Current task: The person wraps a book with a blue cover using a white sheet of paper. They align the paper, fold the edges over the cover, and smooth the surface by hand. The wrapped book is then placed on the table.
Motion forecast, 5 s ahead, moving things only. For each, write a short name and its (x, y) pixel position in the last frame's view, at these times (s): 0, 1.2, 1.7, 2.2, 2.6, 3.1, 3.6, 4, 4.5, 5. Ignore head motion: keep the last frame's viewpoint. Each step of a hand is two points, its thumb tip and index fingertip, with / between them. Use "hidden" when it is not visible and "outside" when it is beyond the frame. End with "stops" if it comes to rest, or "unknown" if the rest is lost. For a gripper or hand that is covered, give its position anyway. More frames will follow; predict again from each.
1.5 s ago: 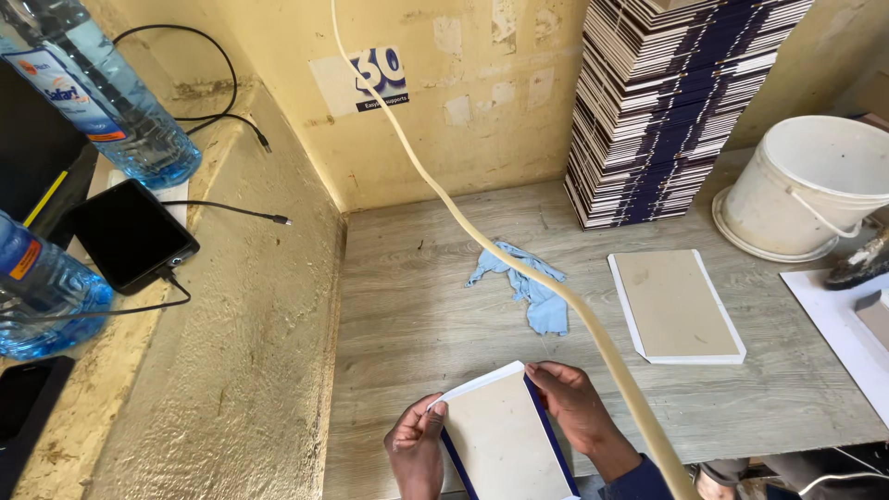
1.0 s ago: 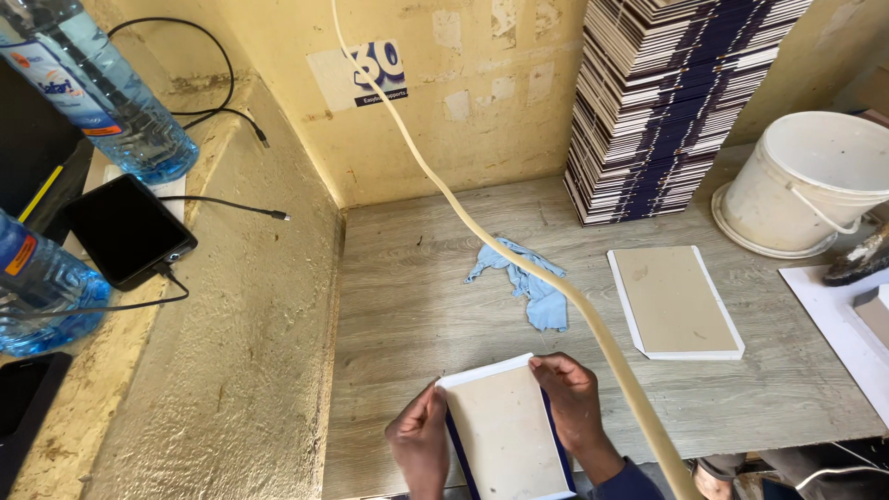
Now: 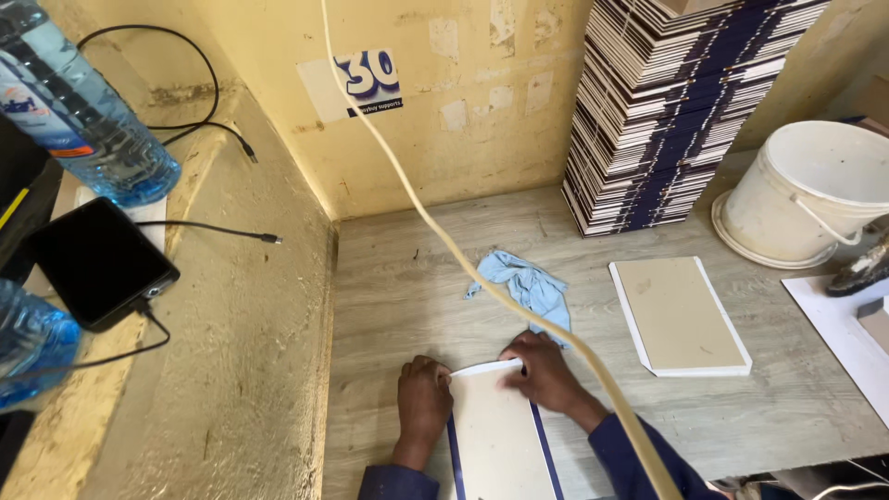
blue-covered book board: (500, 433) (512, 456) (510, 479) (542, 478) (538, 486) (525, 469) (519, 459) (515, 441) (510, 426) (496, 410)
light blue cloth: (528, 289) (437, 323) (435, 296) stops
left hand: (443, 386)/(452, 381) (485, 425)/(477, 421) (573, 452)/(561, 454) unknown
right hand: (496, 394)/(499, 368) (446, 391)/(441, 395) (494, 452)/(503, 424) (651, 498)/outside (562, 431)/(569, 453) (549, 403)/(550, 393) (555, 388)/(550, 389) (553, 374)/(549, 371) (542, 394)/(555, 407) (499, 404)/(506, 394)

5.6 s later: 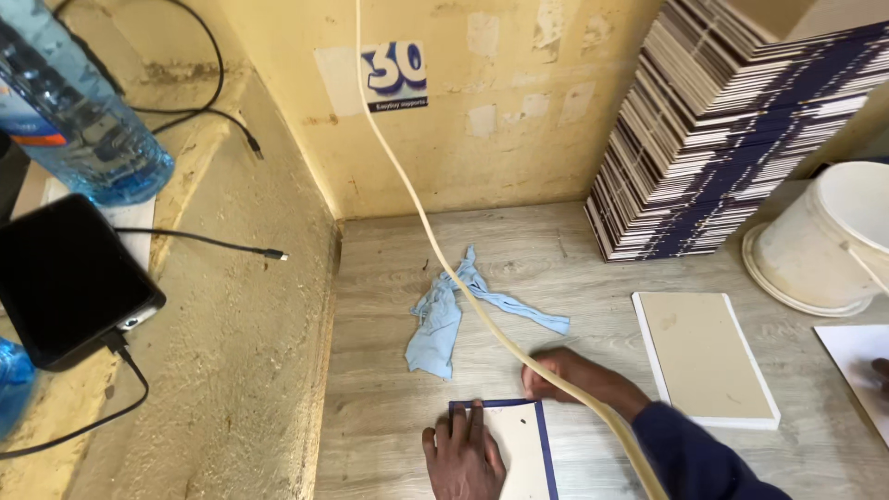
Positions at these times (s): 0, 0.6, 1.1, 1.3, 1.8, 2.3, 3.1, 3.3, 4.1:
blue-covered book board: (511, 454) (514, 459) (523, 488) (501, 465) (532, 323) (509, 237) stops
blue-covered book board: (704, 357) (704, 357) (704, 357) (704, 357) (704, 357) (704, 357) (720, 366) (626, 407) (516, 457)
light blue cloth: (443, 315) (470, 337) (438, 339) (432, 345) stops
left hand: (490, 438)/(477, 407) (485, 438)/(476, 413) (495, 461)/(483, 443) (476, 464)/(453, 432) (453, 468)/(451, 451) (501, 483)/(491, 483) (720, 483)/(716, 489) (485, 454)/(533, 457) (465, 424)/(438, 414)
right hand: (523, 400)/(535, 403) (495, 410)/(498, 416) (438, 434)/(451, 414) (536, 483)/(551, 483) (579, 347)/(578, 363) (530, 314)/(519, 309) (792, 431)/(806, 444) (729, 463)/(726, 436) (525, 426)/(546, 403)

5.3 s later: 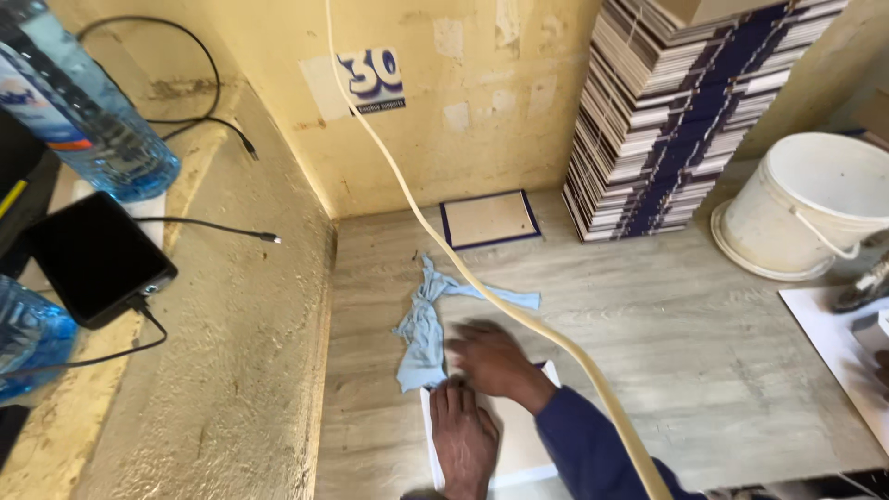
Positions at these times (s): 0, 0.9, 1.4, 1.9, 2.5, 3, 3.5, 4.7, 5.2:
blue-covered book board: (503, 431) (507, 429) (502, 432) (505, 467) (505, 443) (503, 442) (499, 437) (509, 439) (493, 442)
light blue cloth: (426, 324) (492, 326) (426, 336) (414, 328) (414, 328) (414, 328) (414, 328) (446, 352) (403, 358)
left hand: (476, 418)/(471, 388) (478, 419)/(462, 386) (500, 429)/(485, 405) outside/(494, 487) (451, 432)/(430, 440) (470, 423)/(466, 399) (480, 432)/(468, 402) (478, 425)/(466, 399) (525, 473)/outside
right hand: (455, 376)/(463, 379) (508, 353)/(504, 378) (435, 395)/(433, 400) (531, 413)/(517, 377) (542, 405)/(576, 406) (468, 434)/(471, 401) (486, 437)/(500, 390) (488, 410)/(486, 414) (414, 409)/(426, 406)

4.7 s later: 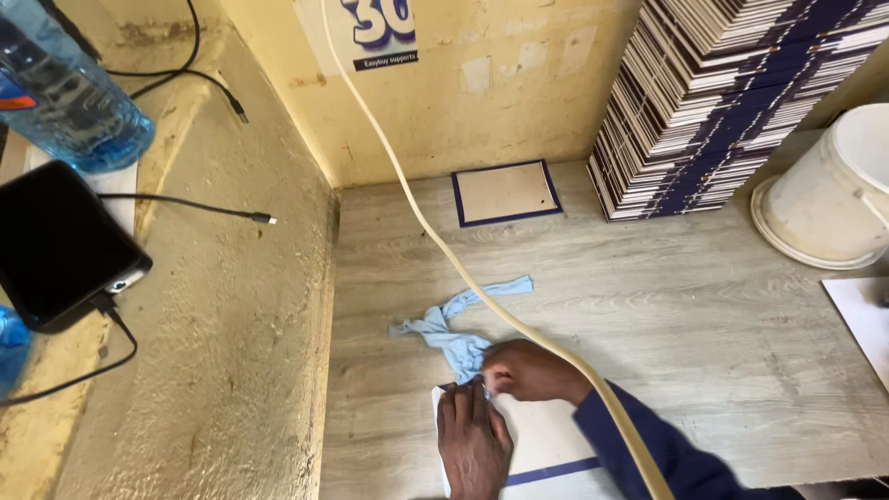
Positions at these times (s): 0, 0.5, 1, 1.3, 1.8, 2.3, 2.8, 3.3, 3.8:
blue-covered book board: (525, 433) (509, 433) (524, 456) (531, 453) (516, 457) (520, 448) (522, 449) (507, 439) (514, 442)
light blue cloth: (456, 333) (411, 341) (411, 335) (411, 335) (411, 335) (411, 335) (411, 335) (411, 335) (448, 341)
left hand: (490, 414)/(477, 386) (539, 466)/(524, 493) (519, 494)/(496, 454) (467, 441)/(468, 431) (452, 415)/(457, 410) (457, 415)/(455, 394) (469, 431)/(475, 418) (464, 408)/(464, 395) (481, 422)/(473, 391)
right hand: (500, 396)/(498, 401) (423, 398)/(436, 394) (547, 406)/(568, 426) (555, 395)/(557, 391) (551, 394)/(545, 400) (560, 383)/(556, 383) (559, 401)/(562, 417) (499, 406)/(513, 402) (492, 381)/(504, 391)

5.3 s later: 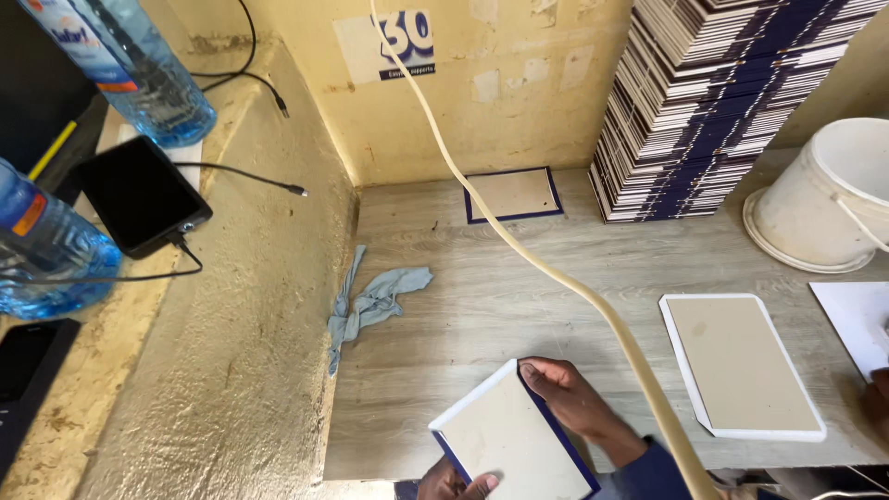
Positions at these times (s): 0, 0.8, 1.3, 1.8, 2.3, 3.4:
blue-covered book board: (511, 439) (507, 415) (517, 420) (518, 409) (519, 406) (518, 381)
left hand: (497, 482)/(480, 451) (466, 389)/(465, 381) (475, 395)/(475, 389) (466, 372)/(473, 363) (465, 376)/(487, 370) (507, 365)/(489, 342)
right hand: (525, 378)/(507, 386) (536, 369)/(534, 363) (545, 364)/(550, 380) (561, 355)/(563, 366) (563, 356)/(567, 371) (507, 346)/(519, 356)

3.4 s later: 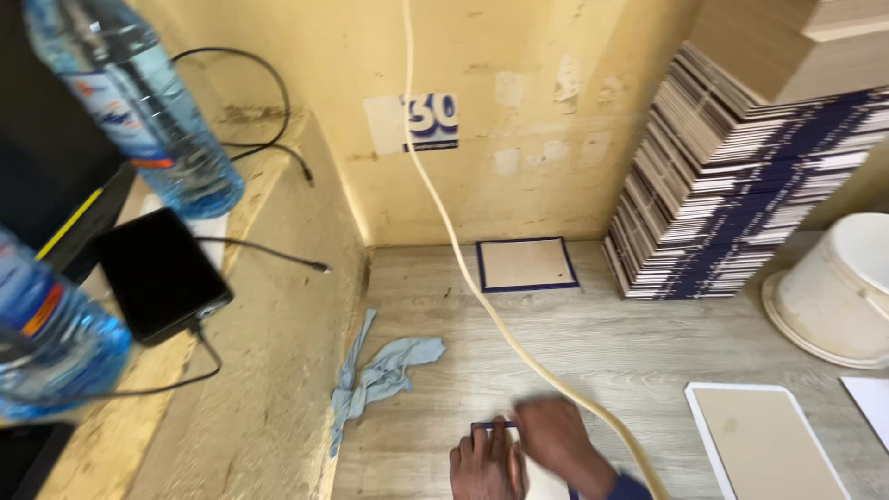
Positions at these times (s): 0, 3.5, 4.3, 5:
blue-covered book board: (531, 469) (523, 260) stops
right hand: (517, 428)/(530, 438) (513, 296)/(489, 280) (505, 296)/(487, 285) outside

